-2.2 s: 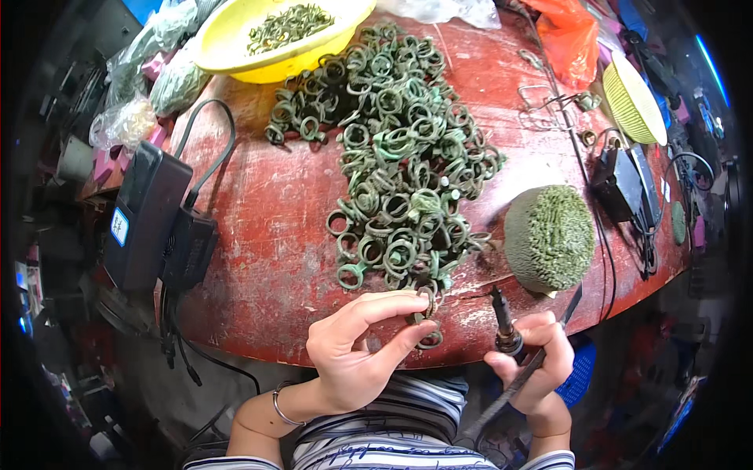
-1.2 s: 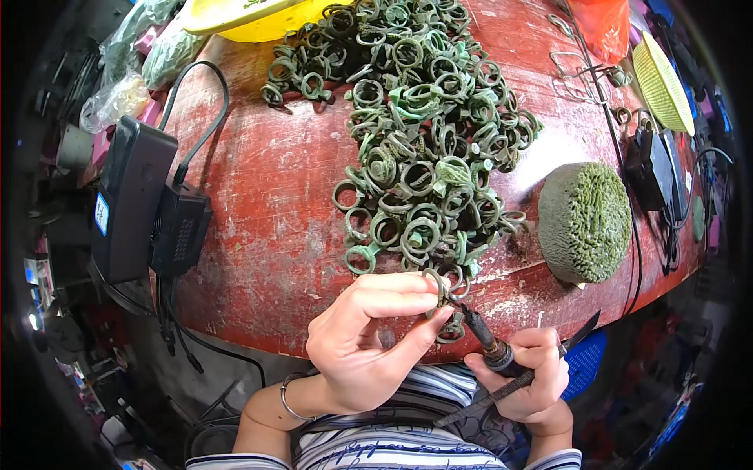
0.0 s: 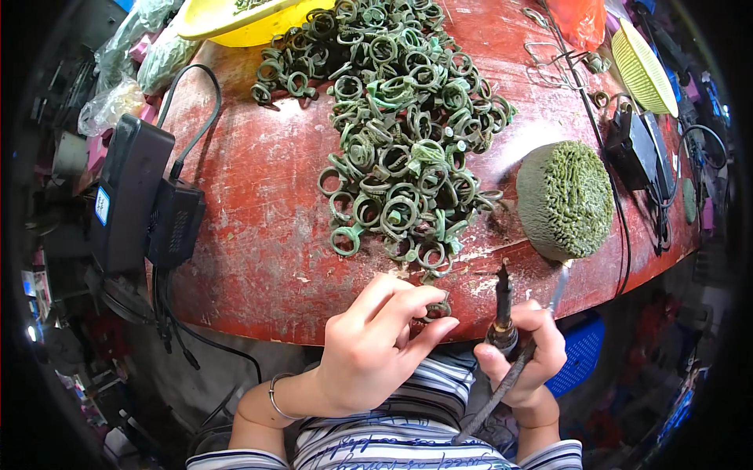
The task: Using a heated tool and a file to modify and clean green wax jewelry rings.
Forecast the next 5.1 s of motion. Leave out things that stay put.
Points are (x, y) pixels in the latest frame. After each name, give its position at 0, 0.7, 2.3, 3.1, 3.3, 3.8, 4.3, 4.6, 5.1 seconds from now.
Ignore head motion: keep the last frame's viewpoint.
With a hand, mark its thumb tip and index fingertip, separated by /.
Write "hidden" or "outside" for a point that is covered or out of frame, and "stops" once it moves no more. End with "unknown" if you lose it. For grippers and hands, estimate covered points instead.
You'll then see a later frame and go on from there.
black soldering iron: (502, 317) (498, 321) (490, 330) (544, 314) (554, 317) (544, 327) (464, 273) (529, 306) (540, 329)
long metal file with blade tip: (518, 367) (507, 375) (517, 366) (529, 365) (542, 367) (535, 366) (487, 334) (530, 360) (530, 373)
green wax ring: (403, 302) (382, 348) hidden hidden hidden (376, 352) (355, 334) (371, 347) (372, 344)
green wax ring: (435, 310) (458, 323) (433, 274) (469, 314) (474, 325) (441, 336) (360, 325) (380, 340) (382, 339)
green wax ring: (431, 275) (431, 275) (431, 275) (431, 275) (431, 275) (431, 275) (435, 280) (451, 320) (449, 316)
left hand: (442, 324)/(440, 294) (428, 320)/(444, 301) (424, 315)/(436, 291) (440, 344)/(462, 332) (453, 353)/(463, 309) (439, 342)/(443, 313) (412, 327)/(409, 312) (436, 338)/(435, 306) (430, 331)/(429, 305)
right hand: (462, 352)/(503, 321) (448, 342)/(468, 324) (465, 350)/(499, 328) (467, 345)/(487, 310) (477, 340)/(483, 329) (479, 330)/(479, 312) (446, 297)/(458, 272) (457, 334)/(462, 325) (476, 354)/(503, 323)

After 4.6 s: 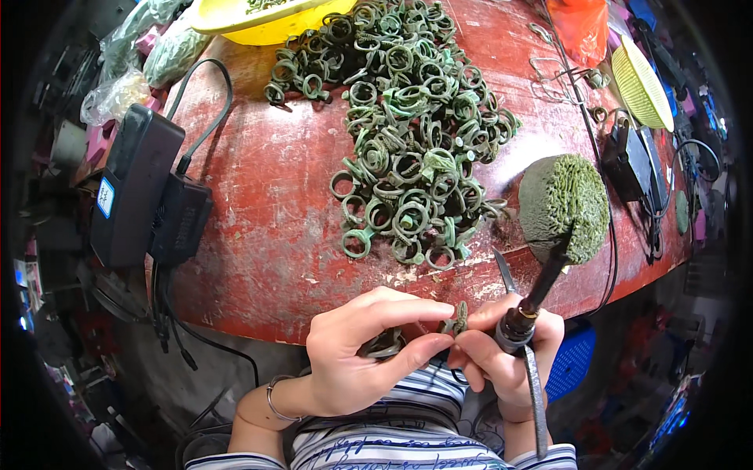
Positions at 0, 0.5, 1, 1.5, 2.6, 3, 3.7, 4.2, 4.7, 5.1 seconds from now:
black soldering iron: (528, 308) (537, 331) (509, 335) (509, 336) (505, 334) (518, 334) (581, 319) (570, 333) (566, 323) (569, 345)
long metal file with blade tip: (529, 358) (528, 373) (520, 374) (524, 373) (520, 370) (530, 373) (547, 314) (579, 330) (569, 308) (576, 306)
green wax ring: (379, 348) (379, 345) (372, 339) (375, 338) (397, 346) hidden hidden hidden hidden (409, 365)
green wax ring: (387, 341) (389, 340) (383, 332) (385, 332) hidden hidden hidden hidden hidden (419, 360)
green wax ring: (456, 321) (454, 317) (442, 302) (444, 298) (440, 284) (445, 284) (469, 303) (472, 304) (482, 312) (491, 364)
left hand: (441, 338)/(441, 307) (434, 332)/(435, 307) (426, 320)/(416, 299) (429, 320)/(417, 297) (438, 318)/(439, 304) (432, 318)/(448, 299) (440, 351)/(473, 323) (448, 348)/(474, 325) (448, 348)/(476, 332) (458, 363)/(469, 322)
right hand: (461, 335)/(465, 326) (476, 355)/(501, 326) (471, 361)/(504, 332) (476, 361)/(504, 334) (474, 352)/(505, 328) (481, 362)/(501, 335) (523, 308)/(519, 301) (508, 319)/(513, 301) (507, 317)/(508, 309) (500, 353)/(496, 343)

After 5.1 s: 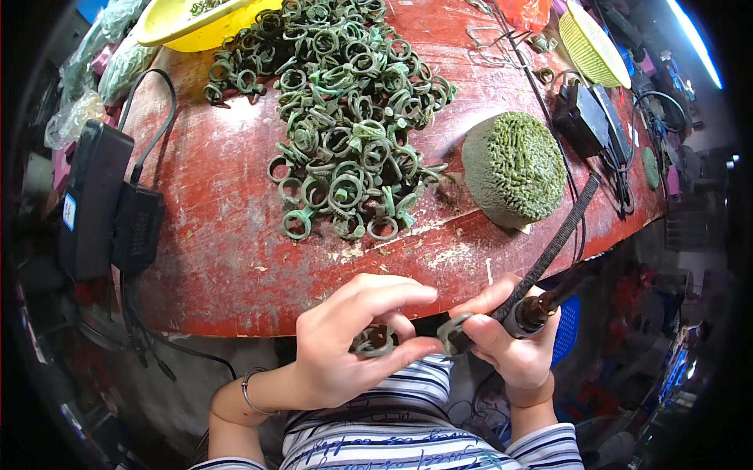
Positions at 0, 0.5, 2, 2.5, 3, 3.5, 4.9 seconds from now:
black soldering iron: (542, 305) (553, 318) (570, 336) (561, 344) (562, 340) (562, 329) (510, 280)
long metal file with blade tip: (542, 262) (543, 287) (543, 314) (535, 314) (534, 313) (535, 311) (525, 319)
green wax ring: (369, 344) (365, 348) (377, 315) (383, 311) (387, 311) (387, 309) (347, 302)
green wax ring: (379, 338) (376, 346) (392, 314) (397, 313) (399, 312) (399, 311) hidden
green wax ring: (455, 334) (449, 328) (446, 294) (449, 284) (450, 284) (449, 284) (399, 268)
left hand: (423, 338)/(424, 291) (432, 358)/(434, 315) (444, 316)/(430, 275) (445, 307)/(434, 268) (445, 306)/(437, 270) (446, 305)/(436, 271) (412, 291)/(390, 254)
right hand: (466, 322)/(460, 312) (467, 331)/(462, 317) (487, 307)/(477, 298) (482, 303)/(483, 289) (486, 296)/(477, 291) (479, 301)/(472, 301) (472, 311)/(498, 279)

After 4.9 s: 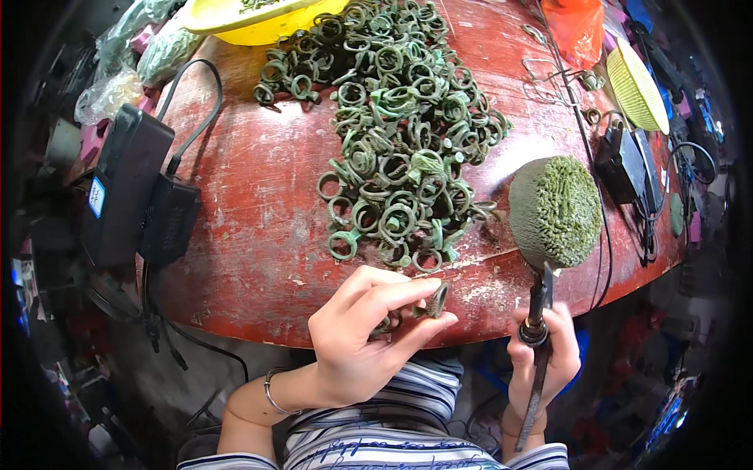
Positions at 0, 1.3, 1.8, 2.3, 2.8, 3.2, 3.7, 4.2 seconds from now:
black soldering iron: (535, 320) (483, 329) (492, 328) (485, 328) (518, 335) (519, 339) (539, 316) (540, 300)
long metal file with blade tip: (542, 358) (516, 366) (519, 365) (517, 366) (519, 373) (520, 372) (539, 363) (544, 339)
green wax ring: (382, 325) hidden hidden hidden (378, 341) (396, 350) (391, 353) (384, 329)
green wax ring: hidden hidden hidden hidden hidden (410, 347) (403, 336) (396, 325)
green wax ring: (438, 300) (424, 282) (427, 284) (424, 281) (448, 316) (465, 339) (474, 356) (458, 331)
left hand: (445, 321)/(432, 286) (421, 306)/(417, 286) (426, 306)/(418, 286) (419, 305)/(415, 284) (435, 335)/(430, 313) (463, 363)/(458, 306) (460, 361)/(468, 336) (443, 317)/(448, 296)
right hand: (495, 345)/(523, 317) (463, 354)/(499, 329) (466, 353)/(501, 327) (464, 354)/(501, 329) (458, 359)/(477, 320) (458, 366)/(469, 333) (488, 357)/(485, 356) (495, 328)/(486, 301)

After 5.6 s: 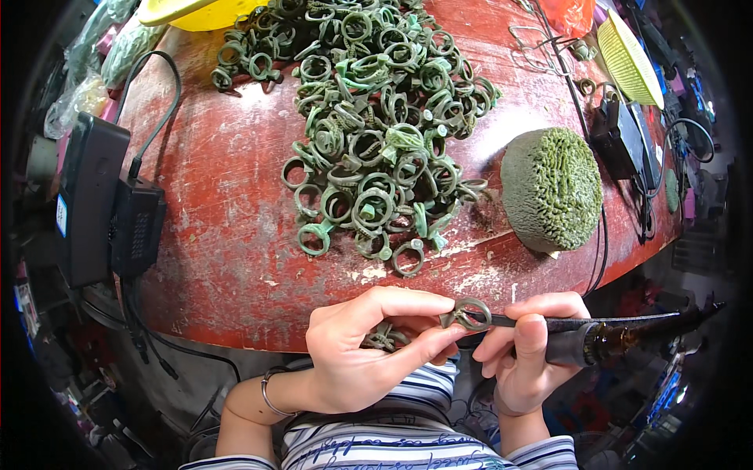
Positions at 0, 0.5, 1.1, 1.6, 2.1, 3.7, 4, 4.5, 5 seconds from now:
black soldering iron: (602, 341) (597, 304) (611, 355) (613, 349) (600, 357) (590, 373) (597, 343) (601, 328) (587, 373)
long metal file with blade tip: (571, 323) (577, 288) (583, 330) (585, 325) (574, 340) (565, 347) (582, 318) (597, 297) (584, 344)
green wax ring: (376, 340) (385, 342) (387, 342) (391, 345) (389, 341) (389, 336) (390, 337) (387, 348) (384, 343)
green wax ring: (469, 314) (481, 334) (478, 321) (480, 323) (477, 316) (479, 311) (481, 313) (485, 345) (482, 336)
left hand: (441, 329)/(432, 300) (454, 343)/(455, 320) (451, 331)/(451, 308) (454, 331)/(453, 308) (455, 330)/(447, 305) (454, 324)/(451, 303) (459, 327)/(459, 304) (460, 347)/(463, 327) (455, 338)/(460, 319)
right hand: (526, 317)/(516, 307) (556, 285)/(525, 279) (544, 329)/(523, 315) (537, 322)/(516, 313) (521, 329)/(509, 320) (513, 332)/(499, 327) (541, 309)/(539, 308) (586, 292)/(557, 290) (567, 343)/(527, 333)

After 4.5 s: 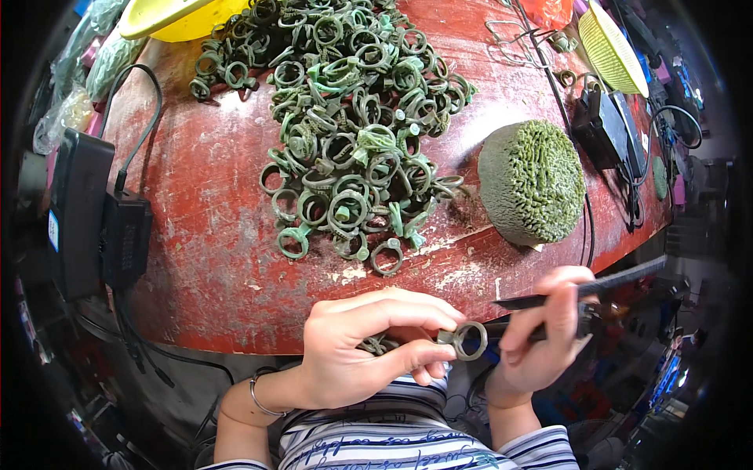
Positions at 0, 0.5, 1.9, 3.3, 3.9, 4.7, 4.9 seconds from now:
black soldering iron: (588, 320) (575, 366) (530, 356) (526, 351) (523, 340) (582, 354) (580, 354)
long metal file with blade tip: (582, 289) (570, 337) (529, 310) (530, 304) (537, 291) (571, 329) (569, 327)
green wax ring: (371, 347) (367, 342) hidden (343, 362) (358, 355) (376, 347) (376, 347)
green wax ring: (384, 344) (381, 340) hidden (372, 355) (387, 339) (404, 331) (404, 331)
green wax ring: (468, 341) (465, 332) (433, 346) (440, 326) (447, 322) stops
left hand: (444, 344)/(446, 324) (438, 335)/(441, 315) (416, 359)/(418, 341) (425, 340)/(422, 319) (434, 333)/(437, 302) (447, 346)/(452, 301) (446, 347)/(451, 299)
right hand: (570, 284)/(541, 283) (552, 336)/(512, 327) (454, 353)/(445, 332) (444, 350)/(439, 326) (452, 338)/(448, 324) (524, 330)/(509, 316) (512, 330)/(508, 314)

